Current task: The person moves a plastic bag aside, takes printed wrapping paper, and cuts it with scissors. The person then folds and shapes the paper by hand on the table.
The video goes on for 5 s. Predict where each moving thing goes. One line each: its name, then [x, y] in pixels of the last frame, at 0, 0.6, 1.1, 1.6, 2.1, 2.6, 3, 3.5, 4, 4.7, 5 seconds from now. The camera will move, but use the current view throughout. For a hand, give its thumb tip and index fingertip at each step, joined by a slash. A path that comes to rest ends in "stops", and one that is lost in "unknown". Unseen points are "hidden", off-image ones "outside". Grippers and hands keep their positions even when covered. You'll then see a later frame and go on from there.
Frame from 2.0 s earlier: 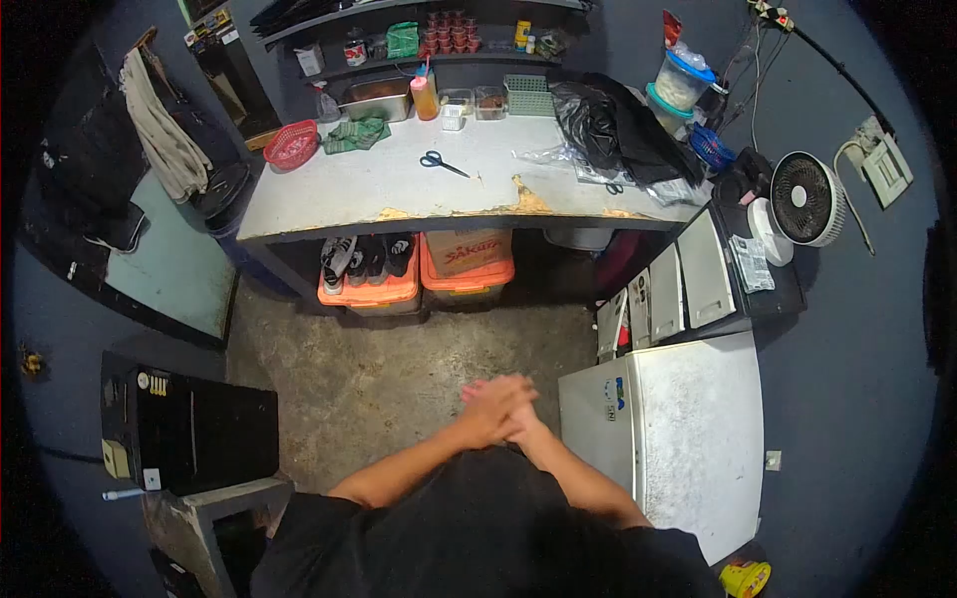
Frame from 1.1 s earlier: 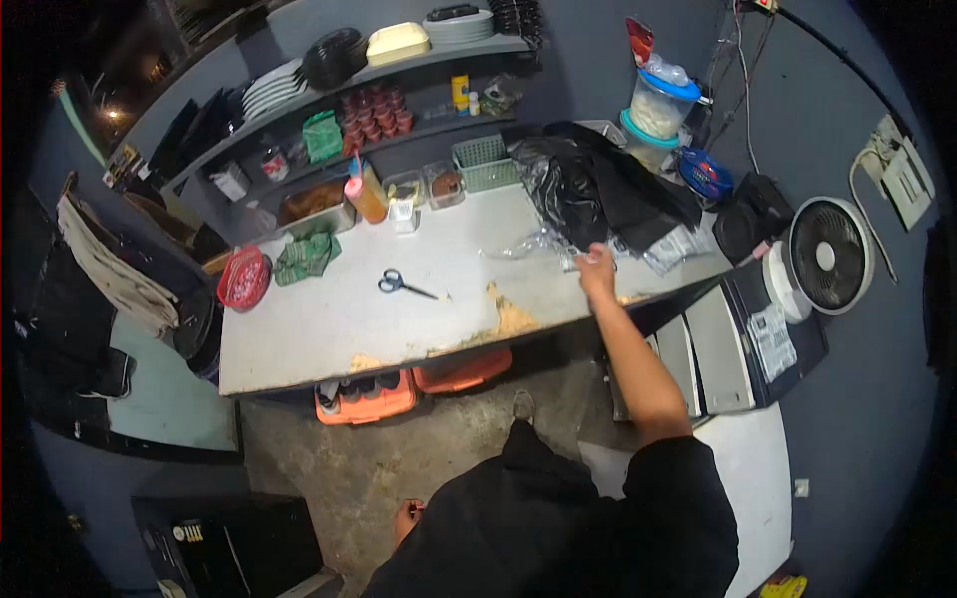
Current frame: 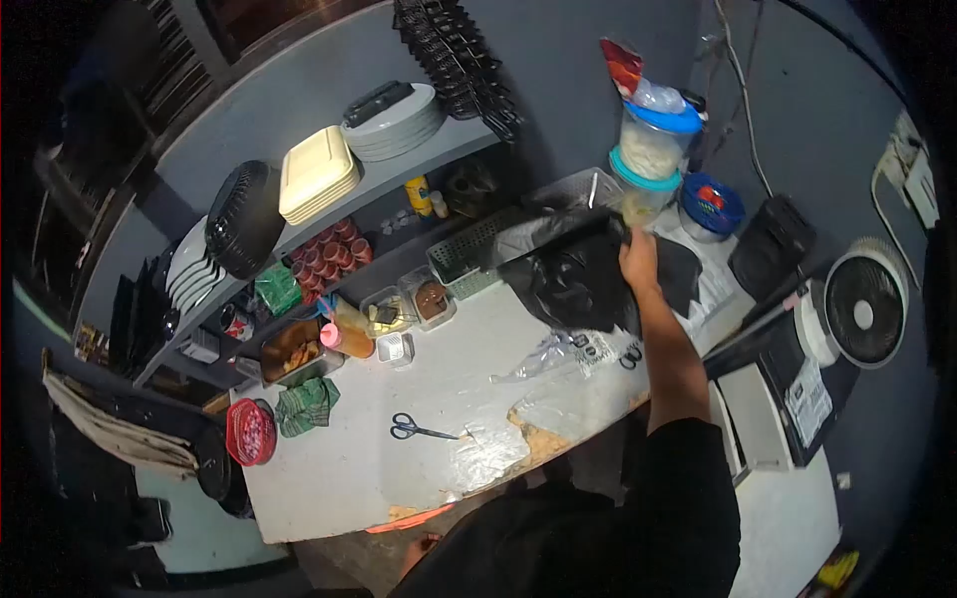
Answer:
black plastic bag: [592, 272] [610, 460] [744, 553] hidden [798, 529] [790, 509] stops
printed wrapping paper: hidden hidden [591, 309] [591, 309] [591, 309] [591, 309] [591, 309] [591, 309] [589, 313] [599, 333] [609, 371]
left hand: [437, 540]/[437, 543] [495, 482]/[542, 392] [735, 549]/[758, 529] [778, 595]/[804, 575] [593, 577]/[593, 558] [576, 524]/[575, 520] [501, 496]/[492, 509] [495, 482]/[494, 496] [575, 409]/[576, 415] [587, 330]/[602, 331] [607, 367]/[603, 356]
right hand: [627, 246]/[631, 225] [664, 516]/[696, 492] outside/[745, 583] unknown

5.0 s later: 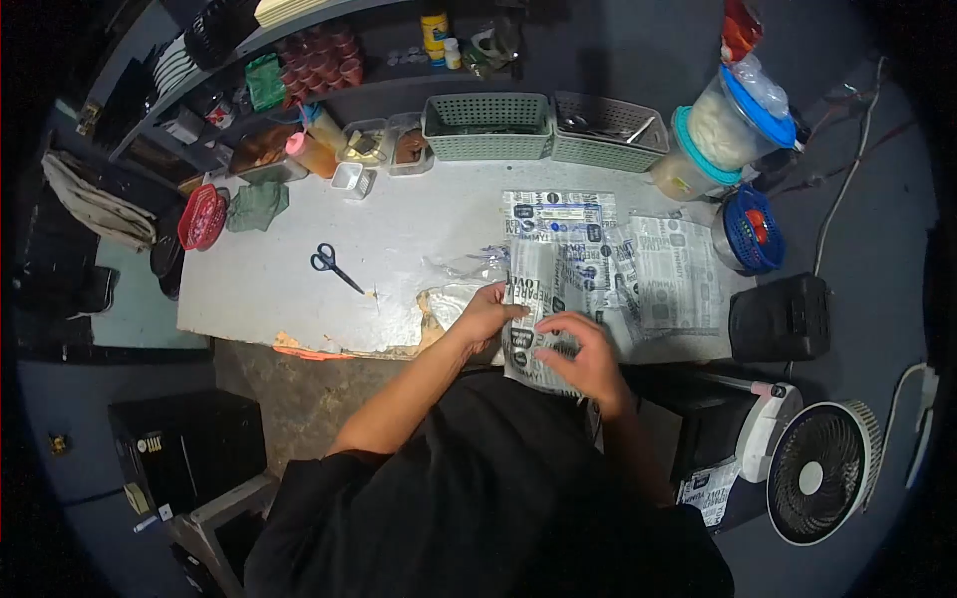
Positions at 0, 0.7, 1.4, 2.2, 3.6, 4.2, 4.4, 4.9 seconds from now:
printed wrapping paper: [538, 314] [476, 294] [387, 271] [320, 267] [300, 285] stops
left hand: [528, 308]/[533, 294] [446, 306]/[453, 290] [300, 279]/[309, 266] [251, 267]/[256, 264] [228, 275]/[233, 271] [245, 279]/[251, 277] [243, 275]/[249, 269] [229, 272]/[233, 261]
right hand: [538, 350]/[544, 332] [411, 426]/[403, 381] [393, 249]/[396, 219] [307, 274]/[310, 269] [280, 281]/[282, 273] [305, 291]/[305, 289] [301, 286]/[311, 275] [303, 283]/[308, 275]

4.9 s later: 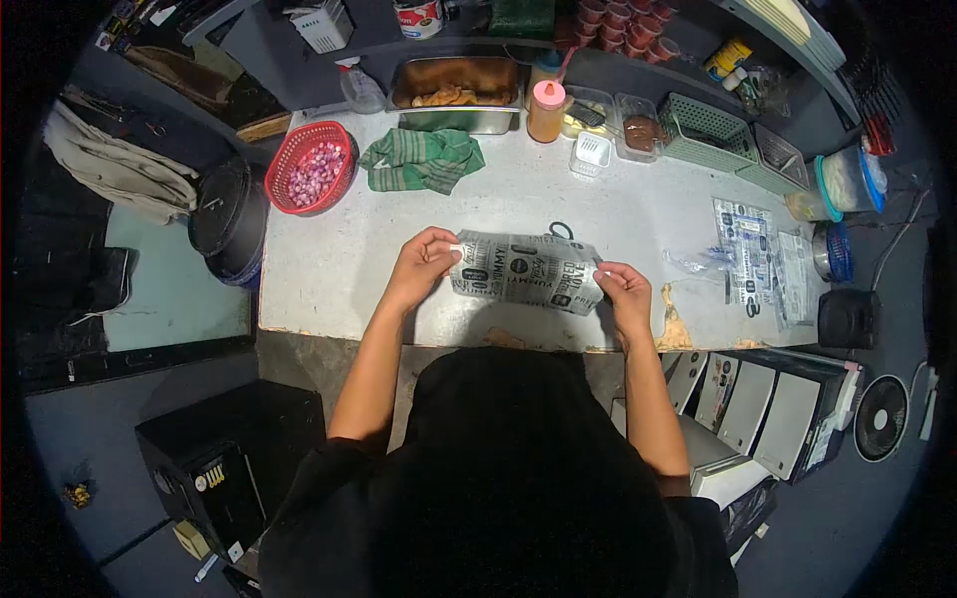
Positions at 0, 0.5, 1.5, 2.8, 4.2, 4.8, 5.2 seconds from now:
printed wrapping paper: [525, 271] [527, 262] [516, 281] [539, 232] [502, 261] [514, 246] [521, 246]
left hand: [459, 252]/[459, 235] [460, 256]/[461, 241] [473, 254]/[471, 242] [446, 212]/[479, 223] [486, 246]/[486, 244] [499, 272]/[490, 261] [507, 269]/[496, 251]
right hand: [597, 276]/[600, 266] [597, 278]/[600, 264] [568, 272]/[572, 261] [572, 261]/[565, 264] [552, 291]/[555, 280] [529, 233]/[533, 220] [538, 227]/[545, 218]

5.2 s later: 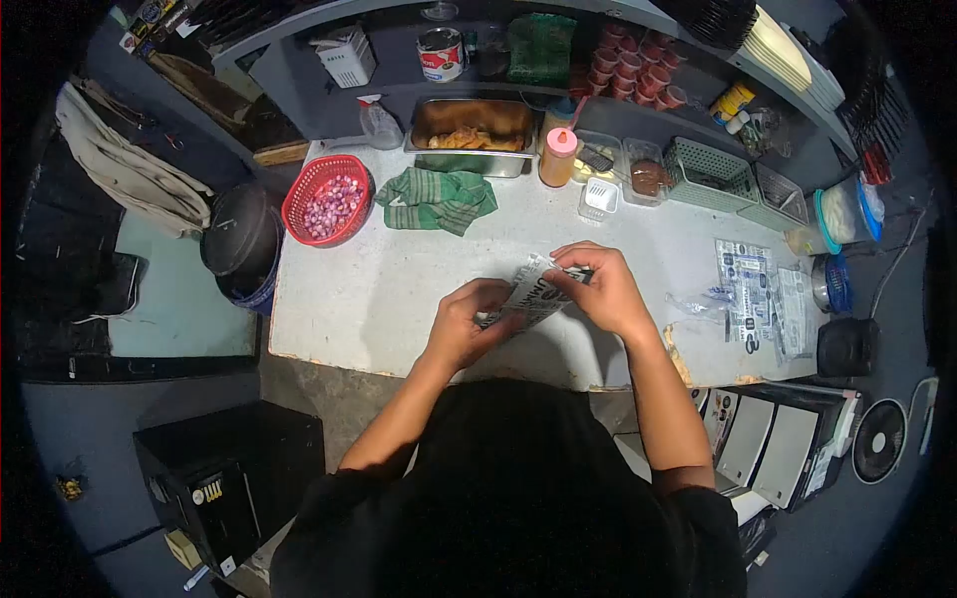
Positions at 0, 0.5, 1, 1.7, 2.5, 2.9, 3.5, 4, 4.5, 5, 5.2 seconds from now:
printed wrapping paper: [534, 295] [544, 299] [548, 310] [552, 314] [578, 302] [577, 287] [580, 300] [542, 281] [540, 303] [560, 348] [562, 352]
left hand: [520, 315]/[510, 298] [522, 309]/[518, 295] [524, 313]/[520, 303] [521, 318]/[516, 307] [515, 326]/[515, 311] [497, 317]/[501, 307] [549, 326]/[564, 290] [525, 264]/[532, 255] [521, 286]/[520, 274] [554, 321]/[564, 306] [566, 327]/[577, 315]
right hand: [551, 277]/[557, 269] [556, 279]/[564, 273] [553, 283]/[559, 277] [565, 275]/[568, 274] [612, 266]/[611, 262] [639, 255]/[638, 254] [613, 256]/[612, 251] [558, 289]/[554, 276] [557, 302]/[560, 307] [572, 324]/[578, 312] [577, 332]/[581, 321]

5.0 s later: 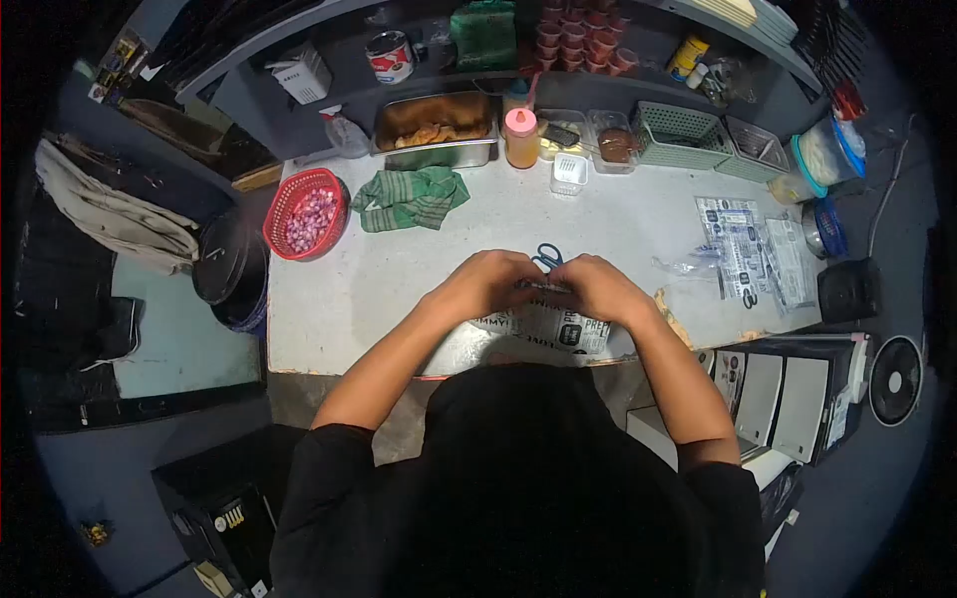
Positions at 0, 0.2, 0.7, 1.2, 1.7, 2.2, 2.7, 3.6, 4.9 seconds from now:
printed wrapping paper: [541, 321] [545, 326] [542, 330] [543, 330] [533, 310] [524, 303] [469, 284] [482, 282] [425, 221]
blue-handled scissors: [552, 260] [552, 260] [552, 260] [552, 260] [552, 260] [552, 260] [545, 260] [539, 261] [574, 368]
left hand: [531, 295]/[539, 279] [545, 300]/[554, 286] [548, 296]/[542, 290] [530, 296]/[527, 291] [476, 279]/[467, 275] [443, 252]/[436, 259] [475, 247]/[471, 256] [471, 278]/[465, 261] [407, 221]/[403, 200]
right hand: [551, 296]/[556, 284] [557, 303]/[561, 292] [566, 307]/[564, 294] [561, 303]/[559, 299] [599, 292]/[599, 298] [629, 293]/[628, 302] [508, 300]/[498, 280] [539, 263]/[541, 252] [585, 406]/[578, 375]

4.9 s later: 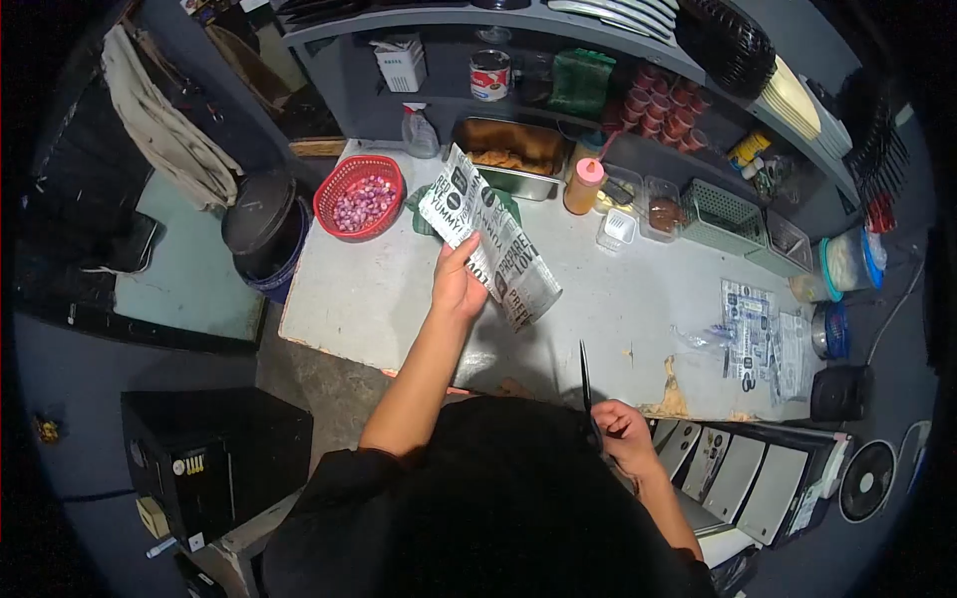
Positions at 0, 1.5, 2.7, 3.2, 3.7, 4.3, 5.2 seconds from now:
printed wrapping paper: [490, 239] [495, 232] [510, 234] [515, 239] [530, 245] [543, 261] [552, 275]
blue-handled scissors: [589, 407] [592, 364] [592, 358] [594, 355] [594, 346] [599, 339] [607, 325]
left hand: [475, 234]/[475, 213] [480, 228]/[479, 201] [494, 227]/[492, 199] [504, 236]/[502, 204] [520, 243]/[518, 212] [535, 256]/[533, 223] [549, 274]/[548, 244]
right hand: [591, 443]/[591, 414] [604, 399]/[590, 368] [592, 396]/[591, 367] [589, 394]/[592, 364] [589, 385]/[617, 360] [586, 378]/[626, 358] [591, 366]/[631, 351]

